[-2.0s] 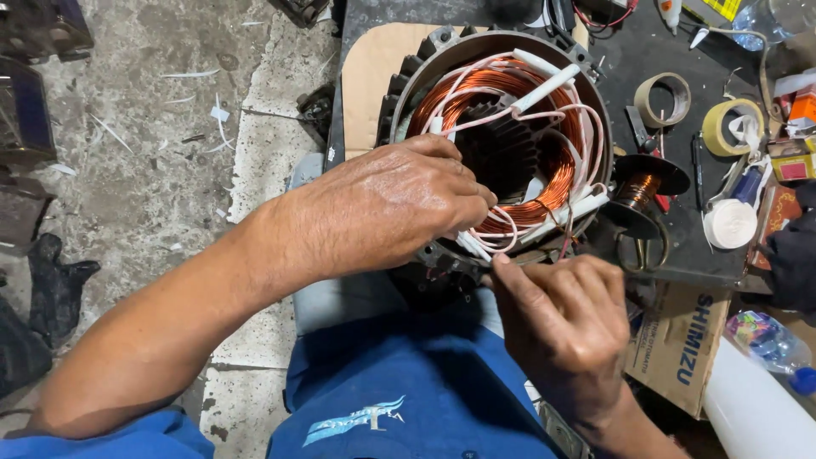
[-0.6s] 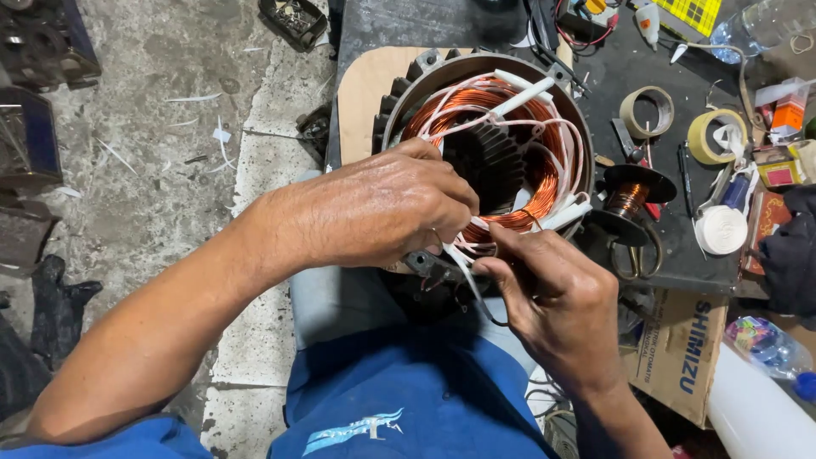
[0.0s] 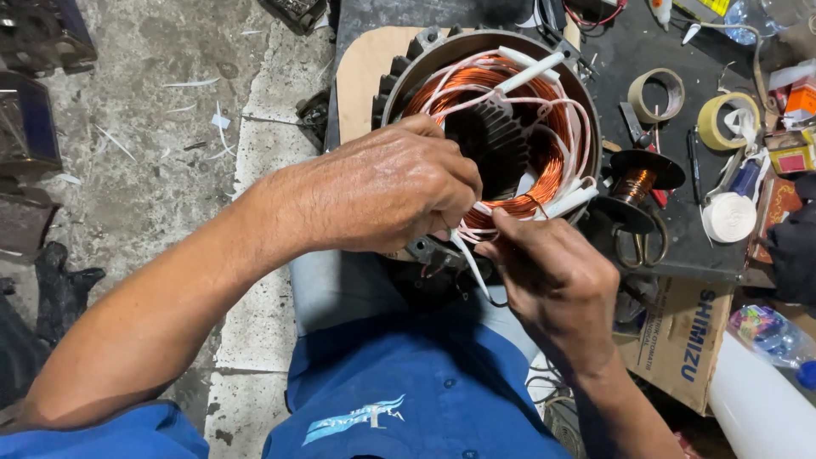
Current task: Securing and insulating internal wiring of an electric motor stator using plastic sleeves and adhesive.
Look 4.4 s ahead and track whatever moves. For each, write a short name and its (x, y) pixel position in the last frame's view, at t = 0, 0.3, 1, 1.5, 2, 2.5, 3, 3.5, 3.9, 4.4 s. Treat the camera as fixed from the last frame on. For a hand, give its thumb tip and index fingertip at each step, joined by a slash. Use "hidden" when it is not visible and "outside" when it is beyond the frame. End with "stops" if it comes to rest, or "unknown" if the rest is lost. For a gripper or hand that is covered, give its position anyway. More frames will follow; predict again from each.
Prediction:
white-sleeved lead wire: (467, 255) (467, 249) (471, 235) (483, 235) (486, 218) (481, 209) (470, 207) (472, 206) (470, 216) (468, 225)
left hand: (430, 223)/(418, 231) (438, 219)/(426, 230) (441, 211)/(429, 213) (437, 218)/(427, 218) (442, 210)/(432, 208) (417, 283)/(399, 267) (445, 290)/(447, 255) (455, 296)/(450, 251) (452, 278)/(452, 267) (444, 292)/(452, 284)
right hand: (482, 248)/(496, 210) (477, 291)/(493, 266) (488, 281)/(491, 281) (548, 278)/(534, 240) (539, 216)/(551, 208) (540, 230)/(546, 199) (531, 223)/(523, 195) (527, 222)/(522, 196) (507, 234)/(515, 205) (516, 243)/(518, 204)

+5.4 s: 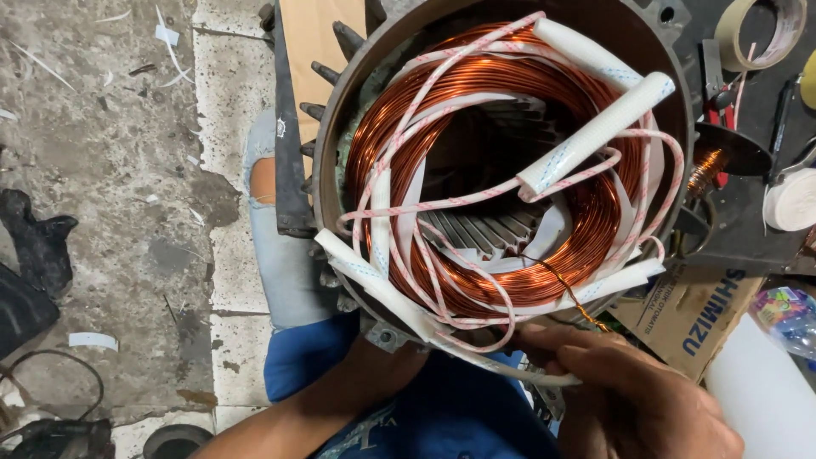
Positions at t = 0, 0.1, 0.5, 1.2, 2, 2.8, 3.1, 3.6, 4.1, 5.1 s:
bunch of red wires with ring terminals: hidden hidden hidden (447, 310) hidden hidden hidden hidden (460, 331) (460, 329)
left hand: (423, 314)/(428, 274) (421, 314)/(428, 275) (416, 309)/(426, 270) (432, 310)/(431, 292) (428, 349)/(451, 325) (414, 322)/(449, 318) (418, 332)/(457, 301) (437, 347)/(440, 318) (448, 330)/(442, 308) (458, 322)/(446, 311)
right hand: (594, 361)/(582, 369) (593, 353)/(587, 360) (558, 378)/(558, 345) (547, 422)/(555, 399) (542, 366)/(561, 382) (537, 379)/(552, 364) (546, 379)/(555, 366) (511, 366)/(509, 346) (497, 381)/(482, 345) (486, 391)/(492, 361)

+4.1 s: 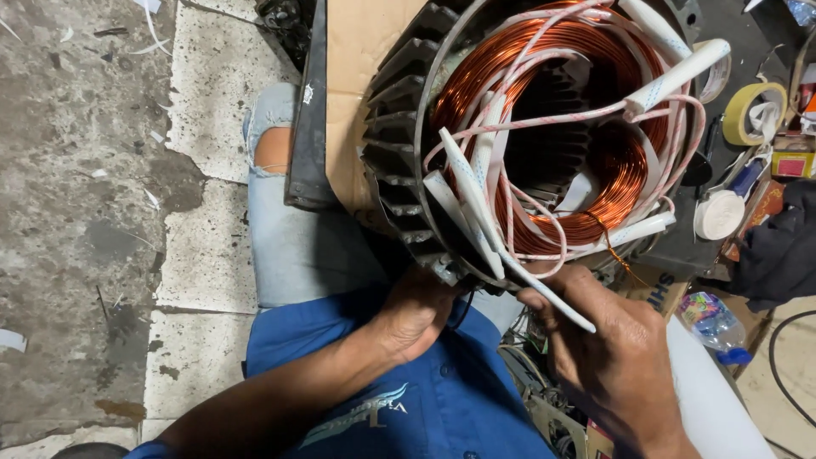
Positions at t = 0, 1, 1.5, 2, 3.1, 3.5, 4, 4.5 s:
white-sleeved lead wire: (541, 288) (540, 280) (538, 271) (531, 283) (538, 269) (539, 267) (545, 269) (547, 263)
bunch of red wires with ring terminals: (462, 303) (467, 297) (468, 295) hidden (453, 276) (442, 268) (448, 267) (458, 270)
left hand: (448, 304)/(445, 283) (464, 292)/(455, 281) (472, 286)/(480, 261) (471, 278)/(470, 264) (415, 264)/(430, 254) (403, 269)/(409, 254) (412, 276)/(419, 251) (454, 274)/(454, 268)
right hand: (539, 308)/(531, 274) (535, 313)/(545, 282) (558, 311)/(556, 270) (555, 321)/(543, 276) (542, 299)/(542, 277) (548, 293)/(549, 273) (554, 297)/(554, 280) (557, 293)/(557, 274)

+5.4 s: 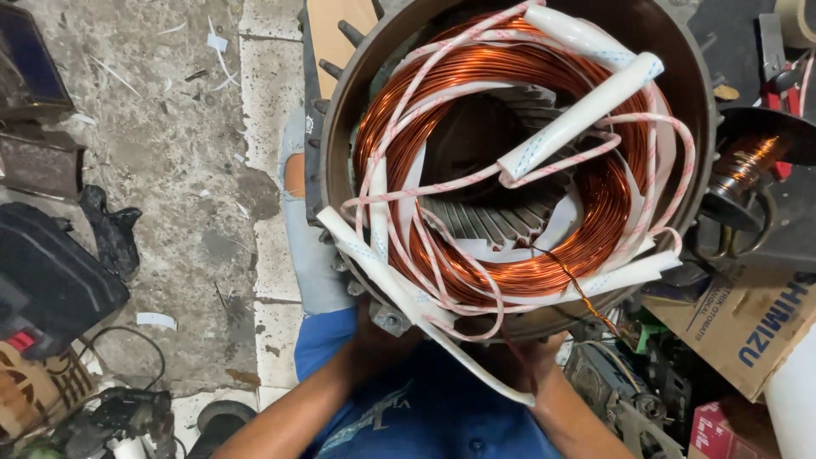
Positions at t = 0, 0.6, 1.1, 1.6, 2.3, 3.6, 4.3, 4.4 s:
white-sleeved lead wire: (472, 365) (486, 371) (495, 376) (516, 404) (483, 380) (453, 319) (460, 314) (449, 315)
bunch of red wires with ring terminals: hidden hidden hidden hidden (421, 360) (434, 319) stops
left hand: (414, 306)/(408, 283) (417, 319)/(394, 291) (426, 328)/(426, 302) (432, 321)/(436, 298) (427, 316)/(439, 297) (419, 273)/(428, 267) stops
right hand: (512, 337)/(532, 298) (506, 349)/(507, 325) (536, 388)/(539, 357) (564, 439)/(553, 374) (502, 389)/(513, 366) (459, 368)/(462, 334) (480, 346)/(467, 337) (472, 346)/(463, 345)

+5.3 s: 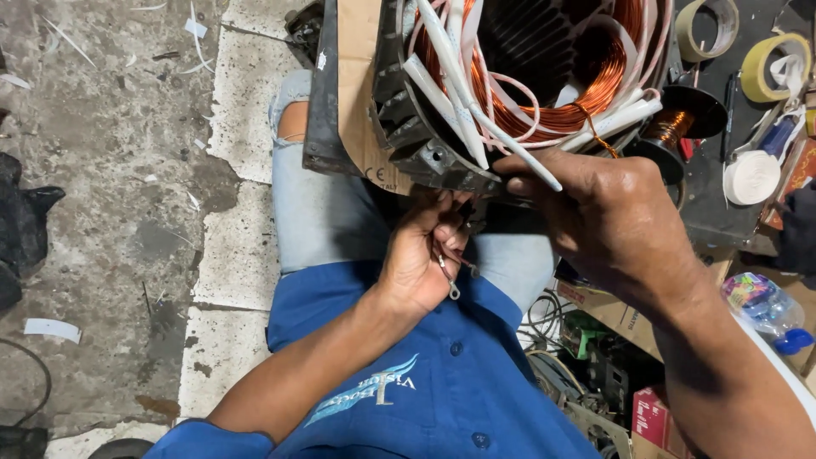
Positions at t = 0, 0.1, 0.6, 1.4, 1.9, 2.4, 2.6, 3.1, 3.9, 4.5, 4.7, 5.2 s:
white-sleeved lead wire: (515, 148) (515, 150) (510, 152) (506, 148) (519, 140) (518, 138) (523, 124) (521, 144) (483, 231) (479, 280) (474, 286) (523, 195)
bunch of red wires with ring terminals: (451, 252) (451, 253) (452, 254) (451, 251) (450, 249) (456, 235) (456, 234) (459, 235) (439, 269) (428, 285) (426, 293) (447, 276)
left hand: (443, 203)/(445, 193) (444, 202)/(447, 194) (447, 205)/(447, 195) (447, 199)/(464, 197) (448, 198)/(466, 200) (448, 201)/(462, 200) (447, 196)/(459, 198) (442, 197)/(456, 193) (425, 219)/(434, 213) (414, 233)/(418, 235) (422, 238)/(423, 242) (431, 223)/(440, 227)
right hand: (528, 191)/(509, 167) (530, 189)/(510, 165) (531, 203)/(501, 172) (522, 200)/(510, 164) (533, 191)/(521, 158) (544, 177)/(543, 165) (548, 175)/(531, 148) (540, 192)/(553, 173) (504, 251)/(502, 228) (491, 249)/(504, 234) (502, 252)/(511, 252) (556, 220)/(566, 176)

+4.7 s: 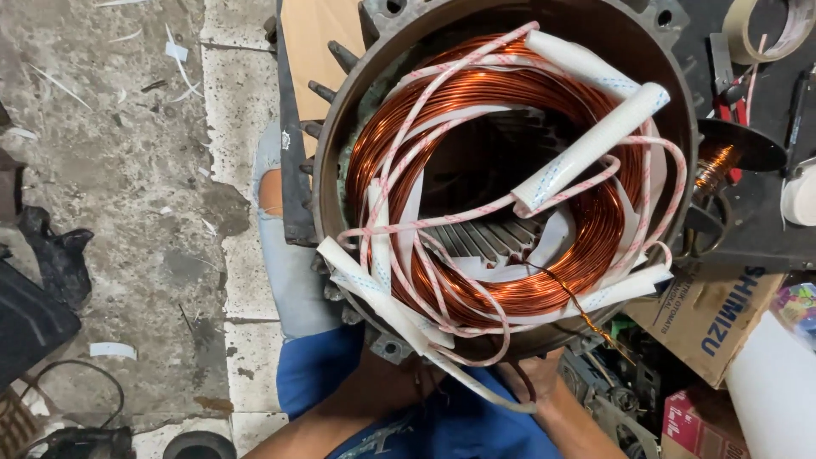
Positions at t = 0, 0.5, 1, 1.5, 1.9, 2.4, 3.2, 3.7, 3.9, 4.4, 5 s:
white-sleeved lead wire: (471, 384) (507, 362) (506, 347) (503, 345) (501, 348) (475, 336) (488, 332) (493, 361) (470, 368) stops
bunch of red wires with ring terminals: (422, 380) (443, 366) (434, 375) (432, 367) (432, 366) (435, 361) (451, 328) (460, 330) (461, 333) (461, 329) (463, 316)
left hand: (420, 310)/(419, 319) (427, 301)/(436, 308) (436, 315)/(431, 325) (439, 307)/(440, 315) (440, 306)/(443, 312) (435, 308)/(428, 301) (430, 296)/(442, 282) (431, 301)/(450, 285) (433, 303)/(447, 288) (438, 301)/(456, 279) (461, 309)/(462, 304)
right hand: (502, 348)/(515, 334) (546, 395)/(556, 363) (525, 391)/(523, 354) (510, 387)/(502, 364) (519, 403)/(484, 353) (480, 401)/(480, 368) (522, 378)/(511, 358) (522, 384)/(532, 394) (515, 386)/(510, 388) (538, 397)/(522, 399) (535, 402)/(520, 389)

